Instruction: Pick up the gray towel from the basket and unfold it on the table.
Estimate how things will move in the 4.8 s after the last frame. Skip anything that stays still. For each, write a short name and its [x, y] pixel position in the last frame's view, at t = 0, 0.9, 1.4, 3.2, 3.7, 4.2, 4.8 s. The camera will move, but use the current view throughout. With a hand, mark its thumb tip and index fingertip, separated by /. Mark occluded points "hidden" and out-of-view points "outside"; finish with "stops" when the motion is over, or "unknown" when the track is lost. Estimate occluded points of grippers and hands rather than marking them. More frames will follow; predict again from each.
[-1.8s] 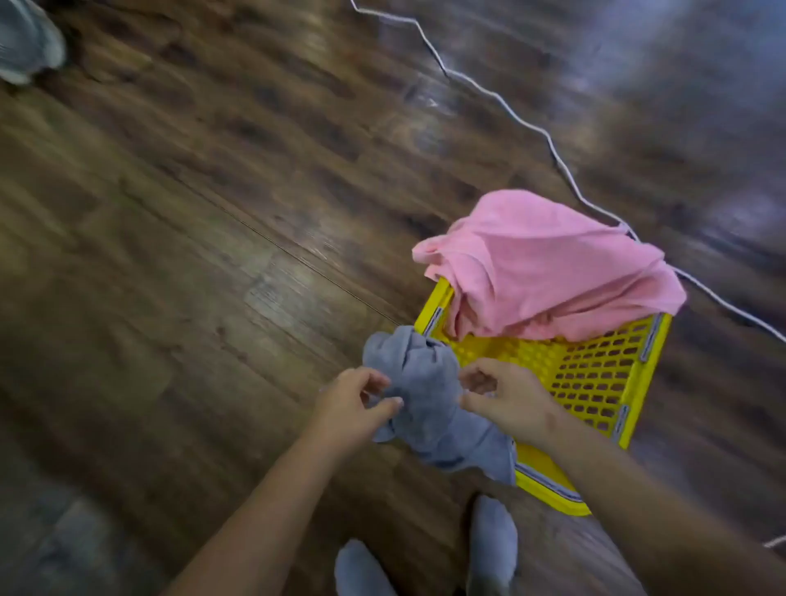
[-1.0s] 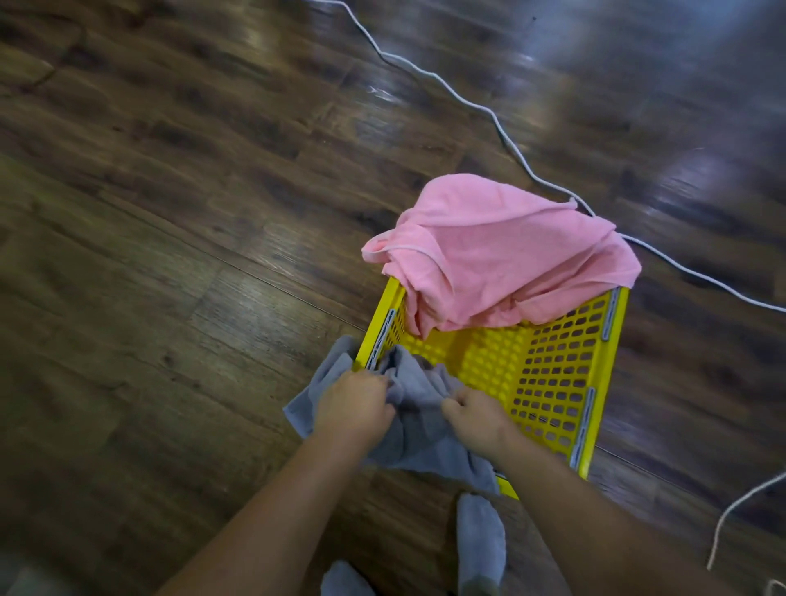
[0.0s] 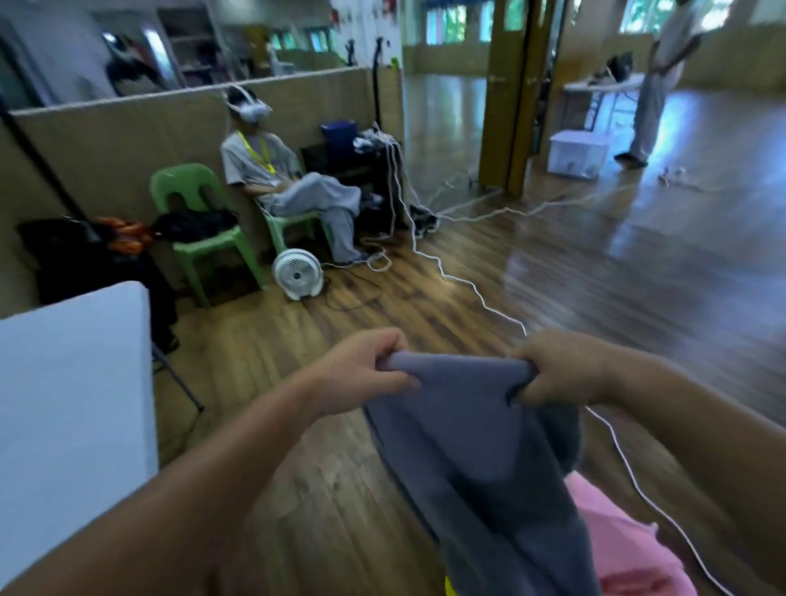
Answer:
gray towel: [489, 479] [195, 343] [210, 299] [190, 285] outside outside outside
left hand: [413, 387]/[395, 373] [202, 265]/[214, 265] [128, 281]/[144, 276] outside unknown
right hand: [515, 406]/[513, 383] [182, 152]/[165, 121] [229, 94]/[226, 70] [272, 168]/[285, 164] outside [40, 346]/[42, 345] outside

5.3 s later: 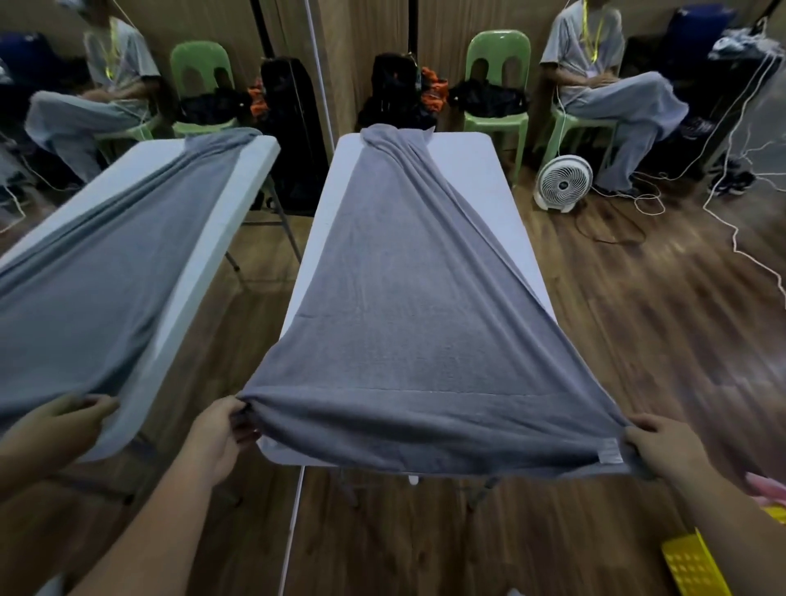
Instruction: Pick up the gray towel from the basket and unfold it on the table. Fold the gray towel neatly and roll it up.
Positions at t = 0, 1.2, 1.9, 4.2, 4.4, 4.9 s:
gray towel: [415, 307] [407, 281] [452, 275] [408, 212] [419, 217] [429, 179]
left hand: [243, 406]/[250, 401] [344, 422]/[338, 393] [499, 319]/[489, 323] [424, 193]/[422, 204] [377, 197]/[368, 198] [422, 186]/[421, 189]
right hand: [630, 438]/[624, 432] [534, 411]/[534, 379] [575, 289]/[560, 282] [433, 156]/[430, 156] [409, 156]/[400, 158] [446, 142]/[443, 137]

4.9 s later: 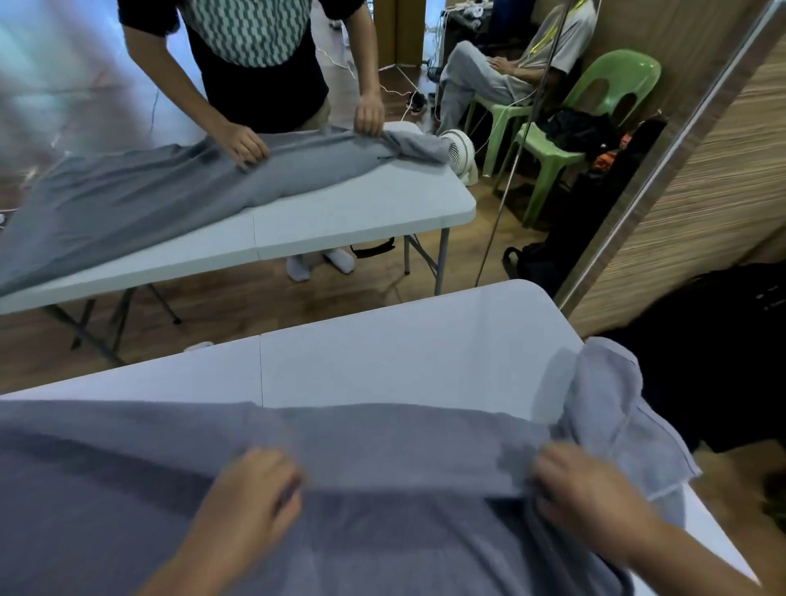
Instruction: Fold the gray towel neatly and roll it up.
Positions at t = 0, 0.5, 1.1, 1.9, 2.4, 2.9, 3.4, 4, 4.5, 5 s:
gray towel: [332, 510] [323, 535] [320, 493] [330, 451] [345, 426] [355, 429] [416, 434] [390, 434] [369, 383] [470, 399]
left hand: [299, 499]/[292, 500] [368, 437]/[367, 423] [327, 406]/[321, 401] [324, 376]/[307, 368] [327, 307]/[312, 292] [566, 560]/[559, 513] outside [455, 575]/[461, 510] [509, 372]/[507, 356] [506, 298]/[507, 273]
right hand: [539, 505]/[545, 494] [398, 450]/[390, 427] [501, 444]/[502, 434] [617, 393]/[609, 370] [551, 273]/[559, 242] [589, 444]/[592, 432] [766, 517]/[766, 512] [642, 521]/[649, 476] [566, 388]/[570, 356] [546, 303]/[555, 279]

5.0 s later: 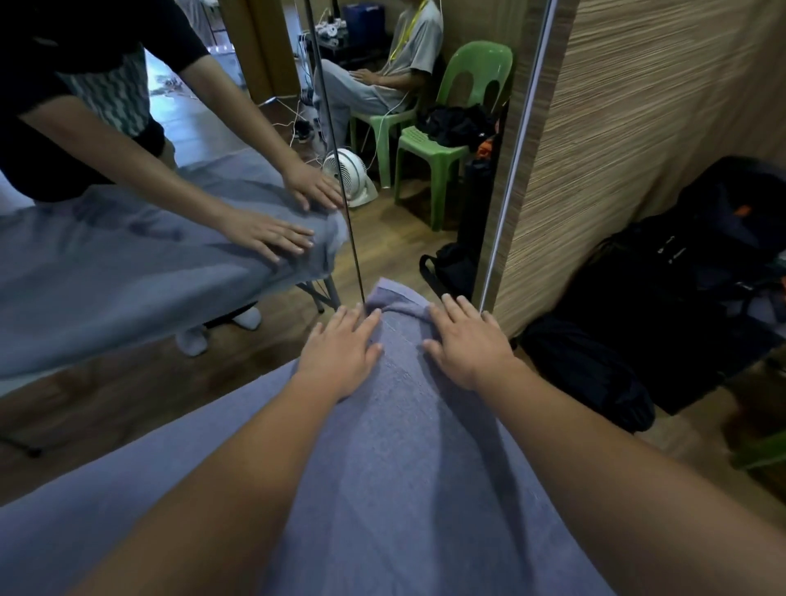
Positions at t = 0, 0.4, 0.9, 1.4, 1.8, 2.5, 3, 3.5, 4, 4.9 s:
gray towel: [356, 504] [339, 576] outside outside outside outside outside outside outside hidden
left hand: [378, 343]/[375, 308] [385, 436]/[380, 388] outside outside unknown
right hand: [427, 338]/[433, 302] [414, 420]/[419, 374] outside outside outside outside outside outside unknown

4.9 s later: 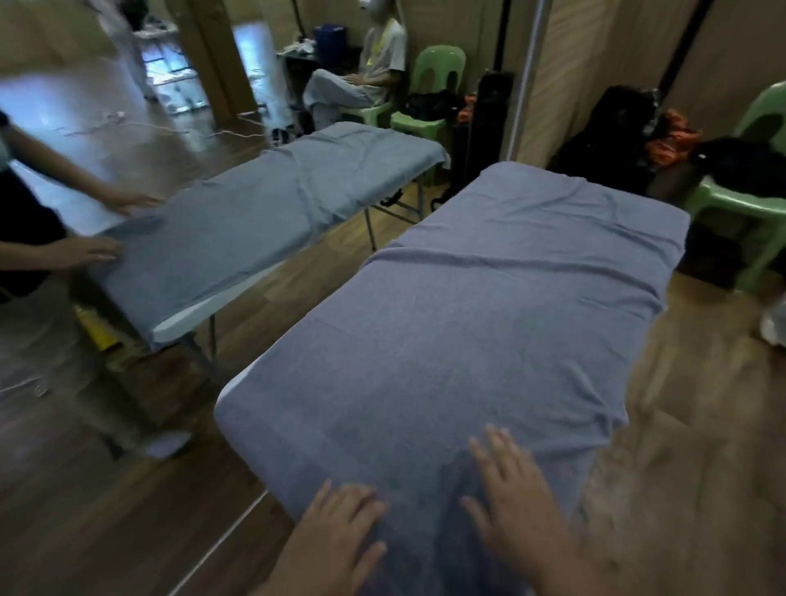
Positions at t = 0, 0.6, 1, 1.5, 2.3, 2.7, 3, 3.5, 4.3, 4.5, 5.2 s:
gray towel: [473, 320] [433, 329] [418, 336] [412, 342] [430, 325] [420, 331] [424, 333] [428, 333] [423, 320] [427, 326] [433, 320]
left hand: [371, 530]/[373, 500] [278, 416]/[298, 387] [263, 490]/[298, 455] [216, 447]/[233, 422] [276, 404]/[295, 388] [221, 380]/[234, 380] [269, 351]/[280, 337] [238, 403]/[272, 391] [287, 347]/[305, 331] [303, 437]/[345, 421] [295, 335]/[300, 333]
right hand: [457, 512]/[467, 452] [444, 580]/[481, 557] outside/[348, 550] outside [460, 557]/[476, 526] outside [526, 554]/[550, 543] outside/[482, 556] [500, 506]/[507, 488] [340, 481]/[353, 438] [527, 507]/[526, 504]

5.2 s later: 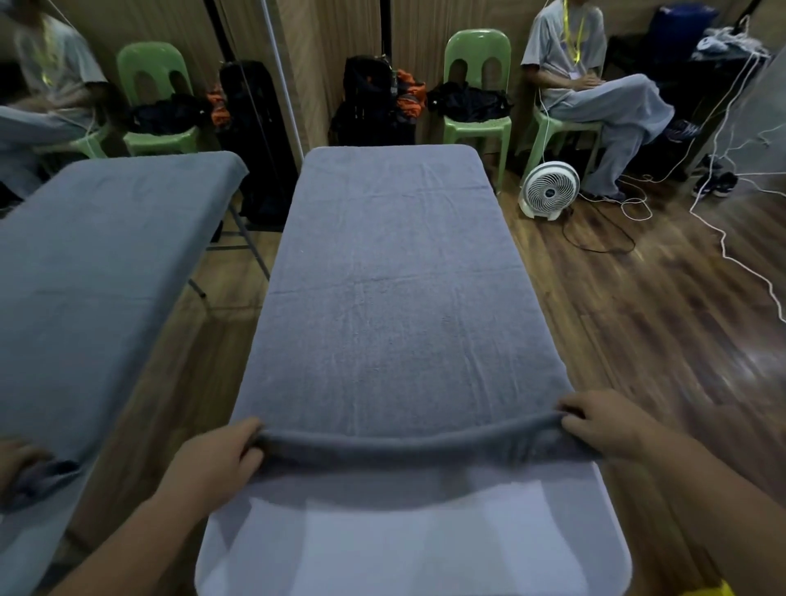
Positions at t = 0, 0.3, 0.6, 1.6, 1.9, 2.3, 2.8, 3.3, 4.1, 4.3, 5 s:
gray towel: [400, 326] [399, 322] [394, 331] [396, 324] [395, 324] [398, 324] [399, 333] [396, 326] [399, 343] [401, 358] [402, 349]
left hand: [258, 440]/[263, 433] [277, 472]/[288, 436] [250, 461]/[257, 463] [272, 425]/[281, 408] [263, 433]/[276, 419] [269, 398]/[275, 386] [275, 420]/[282, 419] [283, 415]/[292, 391] [288, 435]/[297, 401] [293, 425]/[295, 421] [287, 398]/[289, 396]
right hand: [569, 419]/[562, 418] [528, 461]/[510, 430] [544, 441]/[548, 444] [528, 415]/[521, 398] [525, 432]/[515, 421] [524, 391]/[516, 381] [534, 409]/[536, 412] [511, 403]/[500, 386] [514, 422]/[500, 399] [517, 409]/[520, 411] [514, 405]/[524, 408]

